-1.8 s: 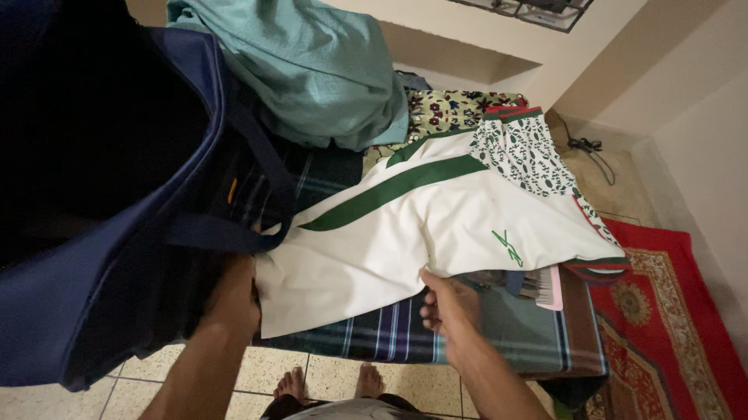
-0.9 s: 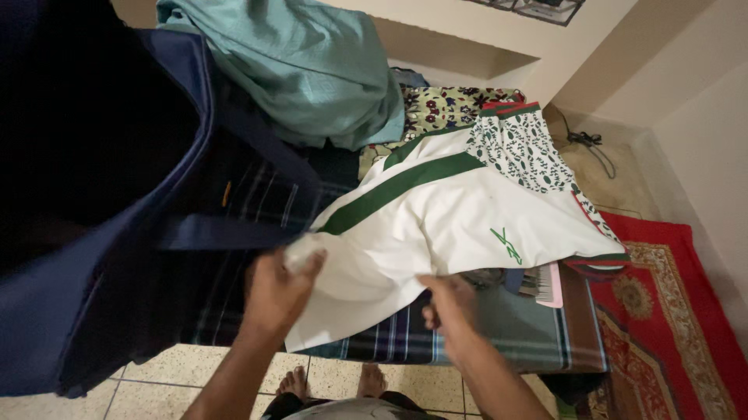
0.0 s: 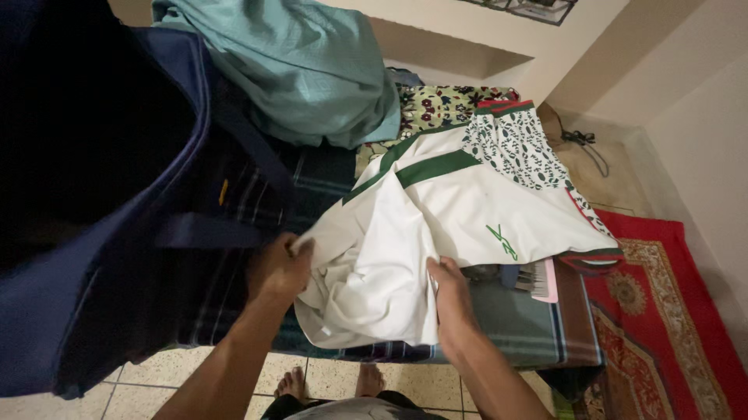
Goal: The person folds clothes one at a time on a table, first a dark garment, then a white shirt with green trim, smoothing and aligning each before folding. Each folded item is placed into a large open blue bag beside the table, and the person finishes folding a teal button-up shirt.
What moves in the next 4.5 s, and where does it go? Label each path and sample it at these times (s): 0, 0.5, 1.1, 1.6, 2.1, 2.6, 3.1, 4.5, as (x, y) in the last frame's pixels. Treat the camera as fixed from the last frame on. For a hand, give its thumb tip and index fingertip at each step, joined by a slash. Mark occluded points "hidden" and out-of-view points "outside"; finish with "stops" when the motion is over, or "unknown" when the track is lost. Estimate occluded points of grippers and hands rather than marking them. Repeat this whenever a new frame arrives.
white shirt with green trim: (442, 219) (448, 212) (447, 216) (450, 217) (450, 215) (448, 214) (449, 214) (413, 233)
left hand: (312, 243)/(299, 246) (329, 269)/(347, 266) (375, 283)/(338, 227) (337, 258)/(343, 229) (326, 259)/(323, 236) (346, 260)/(330, 241) (300, 263)/(307, 255) (251, 277)/(254, 265)
right hand: (432, 265)/(421, 266) (379, 267)/(413, 205) (388, 244)/(357, 217) (351, 273)/(352, 255) (366, 249)/(362, 236) (371, 251)/(345, 240) (392, 257)/(399, 221) (461, 168)/(460, 165)

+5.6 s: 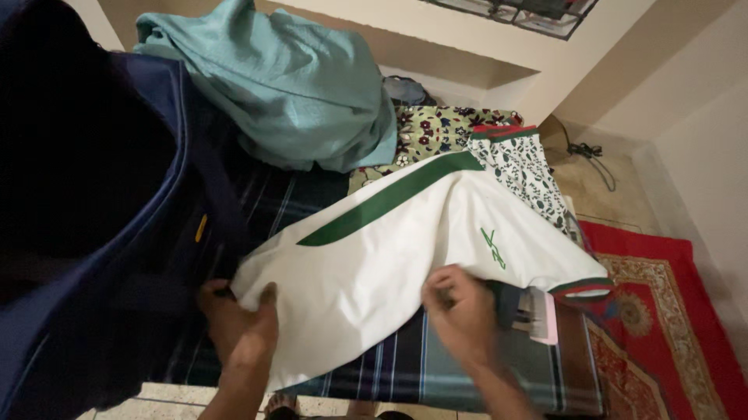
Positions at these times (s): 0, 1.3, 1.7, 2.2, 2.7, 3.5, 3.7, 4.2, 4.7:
white shirt with green trim: (415, 239) (413, 245) (414, 247) (412, 252) (418, 252) (394, 248) (389, 255) (419, 254) (452, 239)
left hand: (273, 289)/(219, 283) (284, 336)/(280, 338) (293, 334)/(303, 352) (300, 323)/(305, 317) (284, 284)/(309, 290) (252, 259)/(273, 259) (244, 255)/(282, 251) (340, 255)/(333, 243) (350, 257)/(324, 255)
right hand: (424, 291)/(429, 284) (328, 354)/(339, 366) (347, 333)/(335, 330) (353, 366)/(365, 330) (335, 349)/(327, 319) (361, 323)/(356, 259) (343, 338)/(336, 260) (340, 305)/(350, 258) (480, 246)/(465, 241)

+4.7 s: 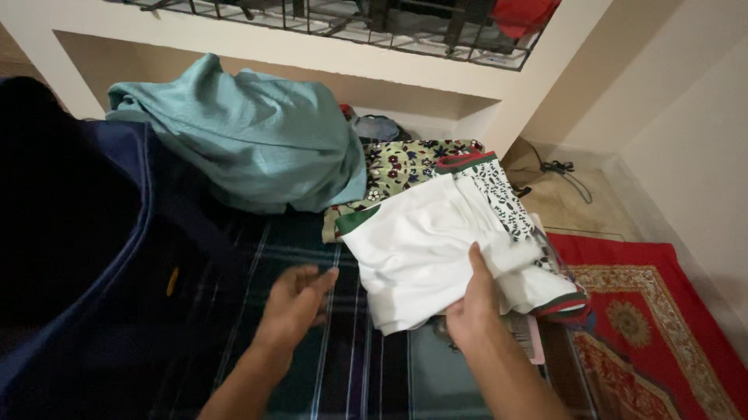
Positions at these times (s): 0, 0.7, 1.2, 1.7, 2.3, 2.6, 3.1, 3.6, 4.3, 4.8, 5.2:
white shirt with green trim: (444, 243) (439, 252) (440, 254) (436, 256) (424, 261) (425, 263) (421, 263) (394, 279) (355, 314) (358, 325) (360, 324)
left hand: (338, 270)/(311, 273) (385, 332)/(365, 326) (356, 251)/(332, 238) (348, 233)/(336, 226) (354, 261)/(342, 265) (354, 262)/(351, 269) (354, 295)/(354, 288) (309, 308)/(311, 304) (289, 360)/(269, 336) (355, 286)/(342, 257) (394, 254)/(378, 194)
right hand: (474, 245)/(459, 244) (469, 274)/(476, 273) (452, 304)/(451, 331) (387, 354)/(398, 366) (389, 351)/(387, 365) (389, 358)/(379, 373) (391, 336)/(378, 341) (440, 309)/(428, 299) (448, 298)/(505, 298) (445, 287)/(469, 264) (431, 266)/(475, 230)

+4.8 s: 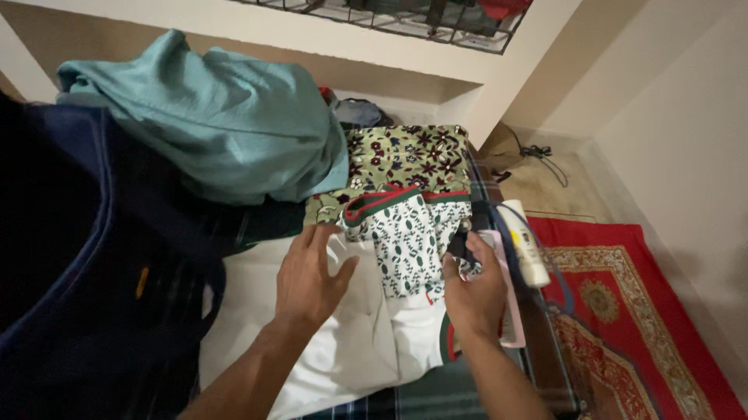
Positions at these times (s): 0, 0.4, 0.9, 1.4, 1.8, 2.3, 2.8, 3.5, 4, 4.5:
white shirt with green trim: (356, 303) (358, 303) (350, 309) (345, 313) (344, 307) (303, 317) (299, 308) (298, 316) (323, 317) (317, 319)
left hand: (353, 262)/(338, 231) (392, 228)/(374, 163) (374, 228)/(375, 210) (370, 341)/(365, 293) (362, 340)/(350, 291) (339, 281)/(350, 283) (240, 271)/(231, 266) (269, 319)/(228, 295) (287, 332)/(253, 290) (332, 351)/(313, 294)
right hand: (447, 260)/(472, 236) (432, 239)/(477, 201) (431, 250)/(430, 234) (460, 273)/(454, 256) (461, 297)/(492, 282) (372, 273)/(360, 261) (384, 300)/(386, 295) (333, 318)/(338, 307) (378, 302)/(399, 272) (332, 311)/(345, 269)

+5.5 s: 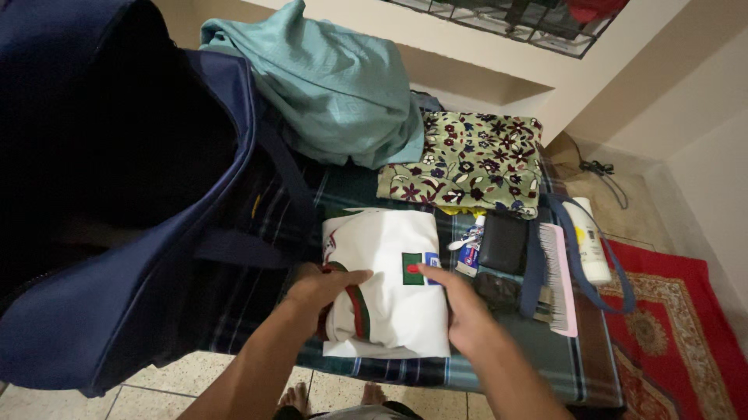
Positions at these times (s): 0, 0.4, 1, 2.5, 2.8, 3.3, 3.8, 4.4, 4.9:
white shirt with green trim: (382, 282) (403, 282) (451, 277) (202, 222) (164, 214) (170, 242) (169, 256) (177, 278) (178, 285)
left hand: (366, 279)/(338, 282) (368, 259)/(355, 268) (404, 276)/(411, 295) (187, 180)/(228, 176) (156, 193)/(191, 185) (141, 210)/(142, 189) (179, 269)/(169, 227) (203, 295)/(196, 238) (197, 297)/(183, 266)
right hand: (422, 267)/(413, 274) (484, 269)/(448, 273) (474, 264)/(445, 251) (319, 170)/(272, 165) (318, 166)/(248, 180) (320, 185)/(275, 201) (325, 194)/(279, 203) (329, 201)/(285, 207) (325, 203)/(279, 206)

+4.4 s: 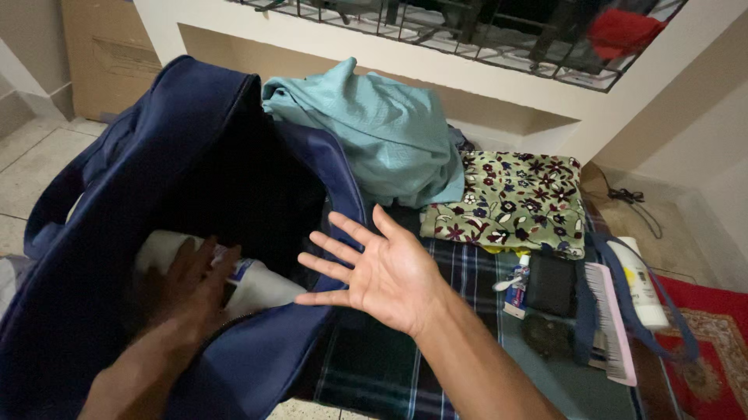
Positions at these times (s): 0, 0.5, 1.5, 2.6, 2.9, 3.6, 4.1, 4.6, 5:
white shirt with green trim: (228, 282) (229, 290) (256, 295) stops
teal button-up shirt: (374, 131) (374, 131) (374, 131) (374, 131) (388, 165) (427, 243) (427, 268) (425, 280) (416, 289)
left hand: (239, 309)/(234, 249) (233, 311)/(219, 277) (256, 235)/(230, 218) (379, 186)/(371, 170) (386, 184)/(378, 177) (418, 271)/(390, 222) (388, 303)/(392, 294) (400, 293)/(372, 282) (385, 298)/(352, 304)
right hand: (378, 207)/(329, 215) (375, 209)/(324, 213) (420, 252)/(403, 255) (456, 285)/(444, 285) (457, 271)/(440, 270) (479, 286)/(455, 281) (492, 302)/(511, 302) (411, 326)/(398, 320) (457, 284)/(462, 272)

